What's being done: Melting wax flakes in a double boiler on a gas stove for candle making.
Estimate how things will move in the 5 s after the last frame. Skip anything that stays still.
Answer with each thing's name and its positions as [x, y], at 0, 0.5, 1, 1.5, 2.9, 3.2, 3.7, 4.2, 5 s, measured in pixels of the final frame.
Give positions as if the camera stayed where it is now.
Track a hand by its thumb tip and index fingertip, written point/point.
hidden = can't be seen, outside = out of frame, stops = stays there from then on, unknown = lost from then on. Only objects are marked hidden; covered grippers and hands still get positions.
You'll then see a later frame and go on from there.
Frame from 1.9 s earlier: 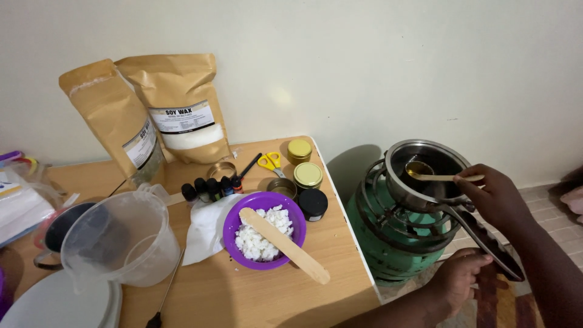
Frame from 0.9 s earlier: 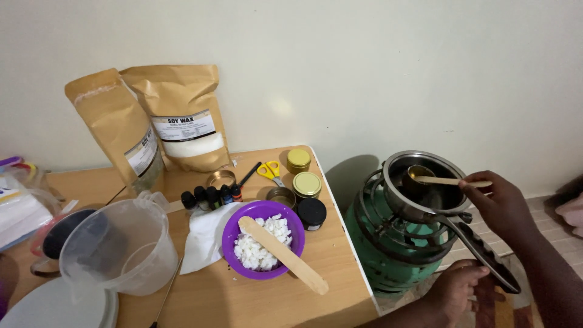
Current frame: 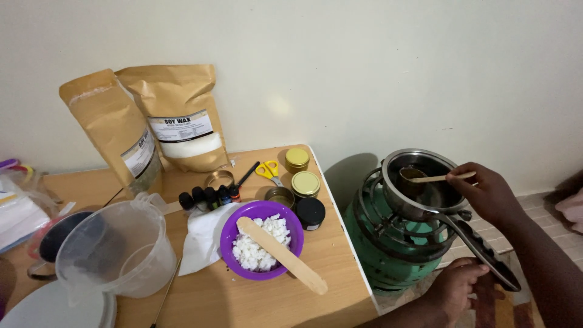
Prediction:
thin wooden stirring stick: [443, 178] [449, 178] [452, 180] [450, 180] [450, 181] [453, 178] [448, 178] [448, 180] [453, 186]
right hand: [450, 177]/[450, 180] [456, 180]/[457, 181] [459, 177]/[461, 181] [456, 177]/[459, 180] [456, 179]/[457, 184] [458, 177]/[460, 180] [454, 175]/[456, 179] [454, 179]/[456, 182] [463, 186]/[463, 189]

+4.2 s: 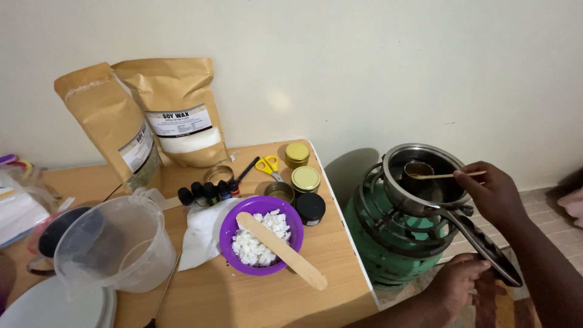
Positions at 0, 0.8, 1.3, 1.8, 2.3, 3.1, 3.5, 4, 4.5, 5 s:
thin wooden stirring stick: [450, 175] [455, 180] [452, 183] [451, 182] [452, 184] [452, 180] [463, 186] [463, 191] [451, 186] [453, 180]
small open gold tin of melted wax: [418, 172] [423, 172] [419, 174] [420, 172] [421, 175] [421, 171] [430, 176] [428, 182] [416, 177] [422, 172]
right hand: [456, 173]/[458, 176] [465, 181]/[465, 184] [461, 182]/[462, 187] [461, 182]/[461, 186] [462, 184]/[462, 189] [462, 180]/[463, 184] [474, 186]/[475, 191] [473, 191]/[475, 195] [462, 186]/[461, 188] [462, 178]/[463, 184]

